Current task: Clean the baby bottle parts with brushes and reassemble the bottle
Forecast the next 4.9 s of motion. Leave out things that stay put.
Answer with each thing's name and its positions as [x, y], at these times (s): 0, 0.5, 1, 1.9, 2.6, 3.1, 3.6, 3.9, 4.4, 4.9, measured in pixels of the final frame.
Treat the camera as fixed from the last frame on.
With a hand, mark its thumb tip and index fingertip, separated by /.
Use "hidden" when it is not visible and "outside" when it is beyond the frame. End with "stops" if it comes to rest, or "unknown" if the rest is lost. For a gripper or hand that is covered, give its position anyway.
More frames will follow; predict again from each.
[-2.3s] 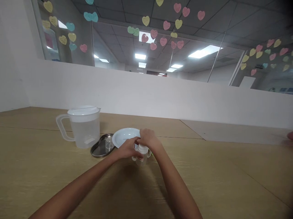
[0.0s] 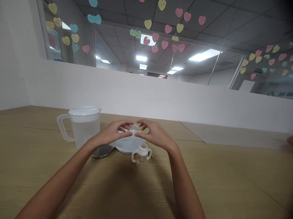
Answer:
baby bottle with white handles: [141, 158] [141, 158] [141, 158] [141, 158] [141, 158] [141, 158] [140, 162] stops
clear plastic bottle cap: [134, 130] [144, 135] [144, 140] [144, 140] [145, 141] [144, 142] [140, 146] [141, 146] [142, 144] [145, 140]
left hand: [132, 133]/[133, 125] [144, 139]/[146, 131] [146, 144]/[148, 138] [145, 145]/[146, 139] [102, 107]/[102, 102] [127, 137]/[130, 123] [140, 164]/[145, 146] [140, 164]/[146, 147] [139, 164]/[146, 147] [137, 165]/[141, 154]
right hand: [137, 134]/[137, 125] [143, 139]/[141, 129] [143, 146]/[140, 136] [145, 148]/[141, 137] [144, 148]/[141, 135] [141, 152]/[139, 139] [138, 154]/[141, 150] [138, 153]/[142, 151] [139, 151]/[142, 150] [146, 147]/[142, 138]

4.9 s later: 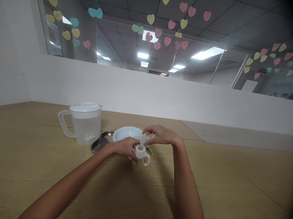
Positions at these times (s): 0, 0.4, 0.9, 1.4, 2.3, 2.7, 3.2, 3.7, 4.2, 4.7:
white screw collar ring: [141, 150] [141, 150] [141, 150] [141, 150] [141, 151] [141, 152] [141, 150] [140, 148] [145, 135] [171, 115]
clear silicone nipple: [141, 145] [141, 145] [141, 145] [141, 145] [143, 146] [143, 145] [143, 144] [144, 143] [151, 129] [181, 113]
clear plastic bottle cap: [146, 138] [149, 131] [140, 138] [136, 139] stops
left hand: [137, 163]/[142, 152] [138, 164]/[141, 154] [139, 163]/[139, 154] [138, 162]/[139, 154] [138, 163]/[142, 155] [138, 162]/[139, 154] [137, 163]/[139, 153] [137, 162]/[141, 152] [144, 151]/[146, 143] [137, 129]/[137, 133]
right hand: [147, 145]/[143, 136] [151, 136]/[147, 127] [139, 143]/[136, 137] [141, 135]/[139, 133] [140, 149]/[142, 147] [137, 156]/[140, 148] [139, 154]/[139, 146] [147, 141]/[139, 145] [149, 129]/[144, 131] [178, 113]/[175, 111]

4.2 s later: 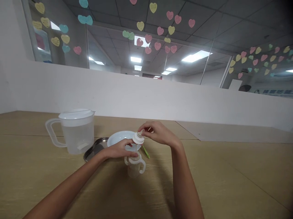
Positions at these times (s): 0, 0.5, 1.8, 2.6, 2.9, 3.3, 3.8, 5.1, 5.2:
white screw collar ring: [138, 139] [163, 118] [133, 131] [122, 134] [121, 134] [119, 134] [120, 136] [119, 146] [119, 146]
clear silicone nipple: [140, 134] [168, 117] [135, 127] [126, 133] [125, 134] [124, 133] [135, 130] hidden hidden
left hand: [139, 156]/[142, 147] [131, 133]/[132, 137] [133, 141]/[135, 121] [129, 139]/[130, 132] [127, 141]/[130, 131] [124, 143]/[128, 131] [124, 141]/[126, 134] [117, 138]/[119, 131] [112, 128]/[114, 123]
right hand: [143, 133]/[138, 135] [169, 115]/[167, 114] [136, 124]/[137, 128] [125, 126]/[125, 136] [124, 128]/[124, 137] [125, 126]/[130, 135] [134, 129]/[137, 132] [138, 134]/[138, 132] [139, 132]/[139, 130]

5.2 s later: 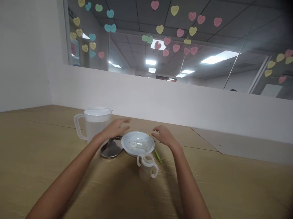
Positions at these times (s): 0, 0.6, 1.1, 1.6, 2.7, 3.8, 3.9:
translucent pitcher with white lid: [98, 123] [97, 128] [98, 114] [113, 126] [116, 126] [133, 140] [132, 141]
left hand: [128, 127]/[130, 121] [76, 114]/[82, 118] [102, 107]/[101, 114] [120, 116]/[111, 119] [124, 120]/[115, 120] [138, 136]/[131, 131] [138, 137]/[130, 132]
right hand: [153, 134]/[153, 131] [159, 129]/[158, 128] [163, 128]/[161, 128] [163, 128]/[162, 128] [158, 141]/[156, 137] [162, 140]/[160, 134] [161, 140]/[160, 134]

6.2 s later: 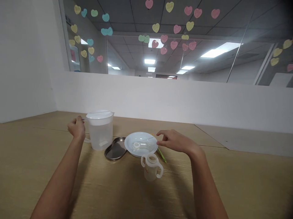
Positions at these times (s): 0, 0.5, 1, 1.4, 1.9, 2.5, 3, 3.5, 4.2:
right hand: [158, 142]/[156, 137] [153, 152]/[153, 143] [150, 169]/[148, 153] [147, 169]/[146, 157] [148, 168]/[145, 157] [145, 164]/[144, 151] [151, 145]/[150, 142] [149, 147]/[148, 146] [150, 145]/[148, 146]

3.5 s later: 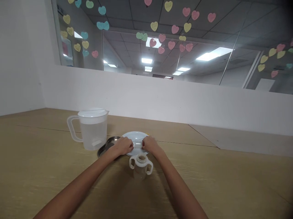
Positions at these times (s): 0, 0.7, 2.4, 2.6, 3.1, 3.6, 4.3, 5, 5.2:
right hand: [144, 147]/[144, 146] [145, 145]/[143, 146] [167, 148]/[170, 150] [168, 144]/[170, 146] stops

